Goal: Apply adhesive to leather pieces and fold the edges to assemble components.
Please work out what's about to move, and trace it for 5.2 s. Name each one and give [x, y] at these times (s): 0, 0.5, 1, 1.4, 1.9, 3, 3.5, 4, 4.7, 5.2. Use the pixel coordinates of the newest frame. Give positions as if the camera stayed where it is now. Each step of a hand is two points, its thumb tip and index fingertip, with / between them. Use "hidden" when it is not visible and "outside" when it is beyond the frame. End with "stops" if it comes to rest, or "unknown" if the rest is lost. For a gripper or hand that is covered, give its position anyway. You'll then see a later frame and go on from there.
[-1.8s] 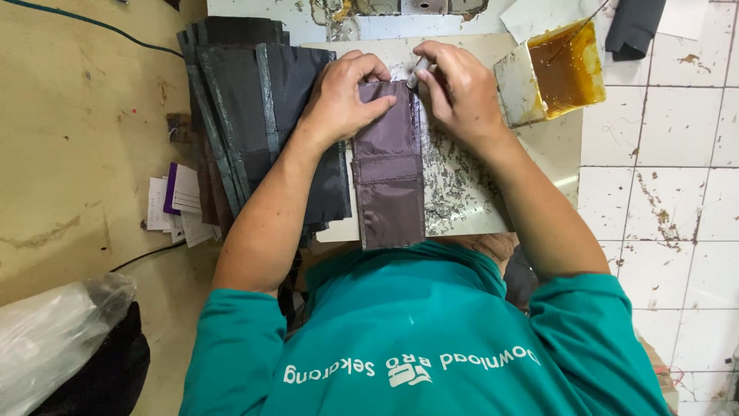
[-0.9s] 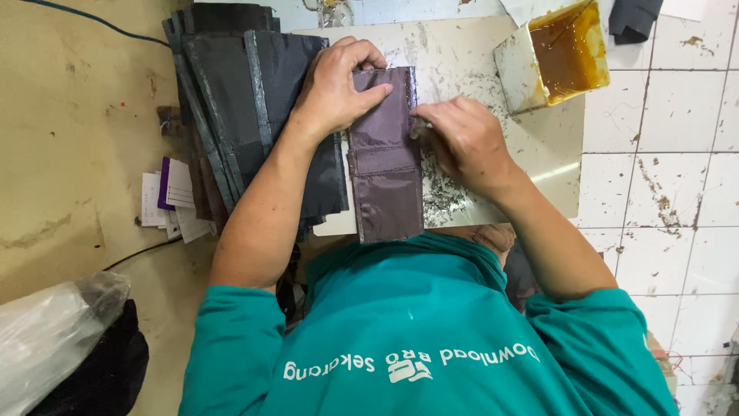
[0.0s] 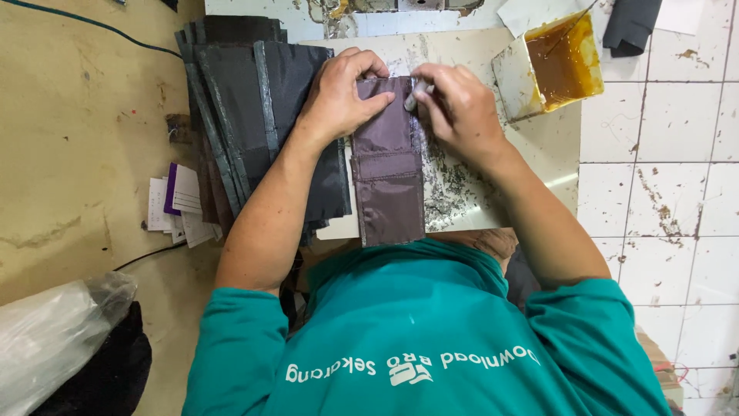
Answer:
brown leather wallet panel: [388, 162] [386, 162] [388, 161] [388, 143] [385, 138] stops
white glue applicator stick: [416, 95] [418, 81] [422, 167] [594, 58] [583, 65] [425, 117] [426, 162] [431, 204] [425, 117] [423, 136]
left hand: [392, 96]/[383, 80] [392, 94]/[383, 79] [393, 94]/[385, 78] [381, 63]/[372, 37] [383, 72]/[369, 38] [400, 117]/[386, 46] [402, 116]/[382, 44] unknown
right hand: [422, 93]/[418, 80] [424, 79]/[420, 64] [426, 163]/[418, 155] [599, 63]/[604, 40] [587, 67]/[588, 40] [428, 117]/[422, 100] [425, 160]/[419, 145] [446, 202]/[429, 190] [439, 119]/[421, 104] [431, 130]/[423, 123]

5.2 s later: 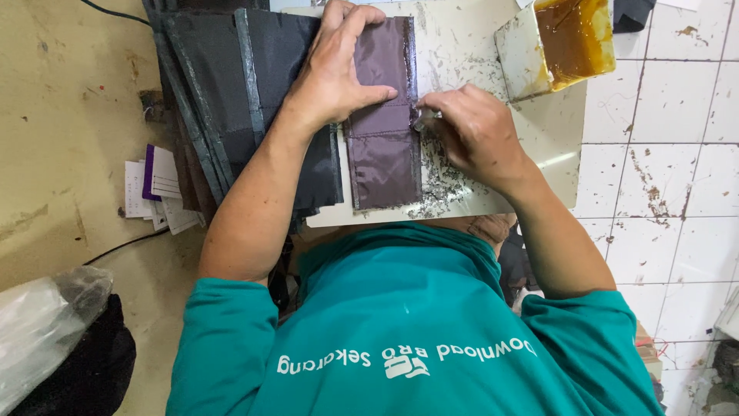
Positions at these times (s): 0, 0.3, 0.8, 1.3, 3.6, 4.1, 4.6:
white glue applicator stick: [423, 117] [426, 122] [422, 131] [423, 133] [433, 183] [428, 189] [423, 159]
right hand: [431, 111]/[423, 103] [435, 115]/[424, 109] [430, 131]/[421, 121] [432, 134]/[424, 128] [434, 182]/[429, 164] [431, 193]/[425, 178] [426, 165]/[423, 149]

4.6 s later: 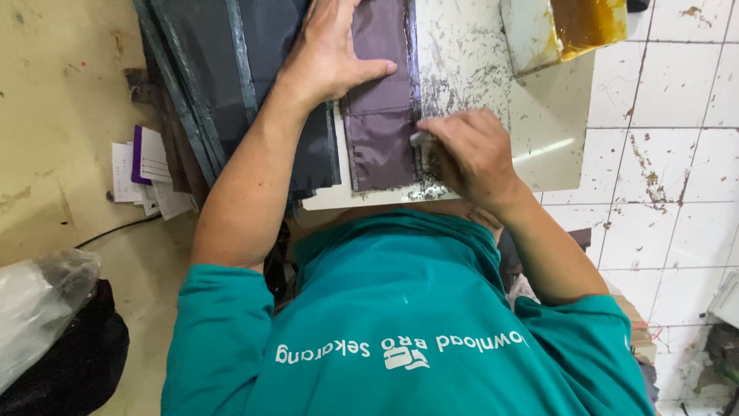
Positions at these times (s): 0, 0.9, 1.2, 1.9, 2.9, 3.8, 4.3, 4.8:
brown leather wallet panel: hidden [381, 91] [383, 92] [387, 97] [415, 128] outside [607, 30] outside
white glue applicator stick: [421, 138] [424, 97] [423, 147] [512, 102] [489, 89] stops
right hand: [426, 143]/[422, 126] [427, 98]/[424, 86] [430, 149]/[422, 138] [505, 106]/[520, 102] [346, 164]/[414, 76] outside [606, 32]/[603, 23] [521, 18]/outside

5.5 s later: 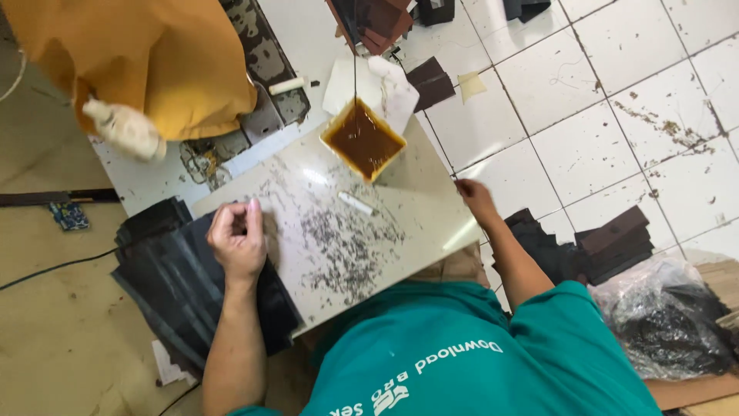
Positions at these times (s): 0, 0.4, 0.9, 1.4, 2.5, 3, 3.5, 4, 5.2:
white glue applicator stick: [356, 203] [356, 203] [356, 203] [356, 203] [356, 203] [356, 203] [355, 206] [384, 141] [365, 178]
black leather wallet panel: [256, 291] [256, 291] [256, 291] [256, 291] [243, 277] [247, 253] [278, 268] [307, 247] [308, 248]
left hand: [251, 201]/[252, 213] [229, 204]/[235, 216] [225, 203]/[232, 214] [203, 218]/[220, 227] outside [245, 352]/[222, 337] [220, 237]/[215, 221] [258, 210]/[247, 196] [277, 216]/[249, 199]
right hand: [460, 186]/[454, 182] [459, 218]/[453, 224] [377, 242]/[373, 236] [369, 242]/[368, 237] [246, 303]/[238, 271] [269, 305]/[266, 251] [348, 220]/[355, 204] [370, 151]/[370, 136] [352, 179]/[340, 158]

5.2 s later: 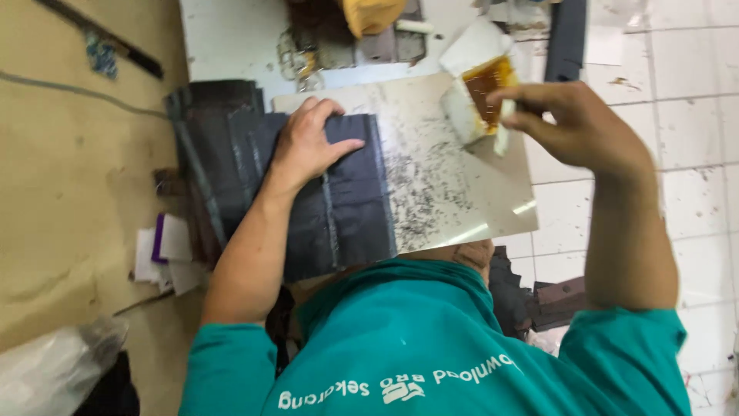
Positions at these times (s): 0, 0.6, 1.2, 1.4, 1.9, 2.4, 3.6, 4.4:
white glue applicator stick: [505, 126] [520, 84] [378, 104] [375, 103] [382, 117] [378, 140] [382, 142] [471, 120]
right hand: [508, 117]/[497, 97] [520, 81]/[518, 55] [378, 99]/[374, 79] [376, 99]/[371, 81] [386, 113]/[379, 100] [383, 129]/[374, 119] [384, 139]/[377, 129] [474, 119]/[468, 110]

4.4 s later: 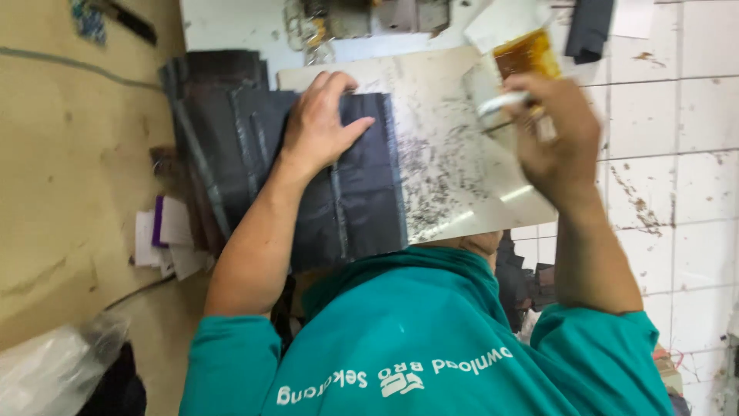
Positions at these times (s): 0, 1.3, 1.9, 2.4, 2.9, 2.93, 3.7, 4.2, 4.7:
white glue applicator stick: [502, 104] [424, 113] [401, 121] [398, 117] [400, 143] [400, 141] [399, 114] [403, 156] [543, 71]
black leather wallet panel: [367, 177] [369, 152] [369, 152] [369, 152] [368, 152] [369, 152] [368, 153] [367, 154] [362, 137]
left hand: [370, 120]/[353, 90] [377, 119]/[341, 52] [376, 121]/[344, 55] [376, 121]/[344, 57] [375, 120]/[346, 56] [376, 120]/[347, 56] [375, 121]/[346, 55] [374, 120]/[347, 56] [345, 79]/[320, 30]
right hand: [506, 103]/[501, 92] [429, 114]/[417, 96] [403, 120]/[396, 107] [400, 115]/[396, 102] [406, 143]/[396, 134] [407, 139]/[395, 130] [403, 113]/[395, 104] [403, 151]/[398, 144] [544, 67]/[544, 50]

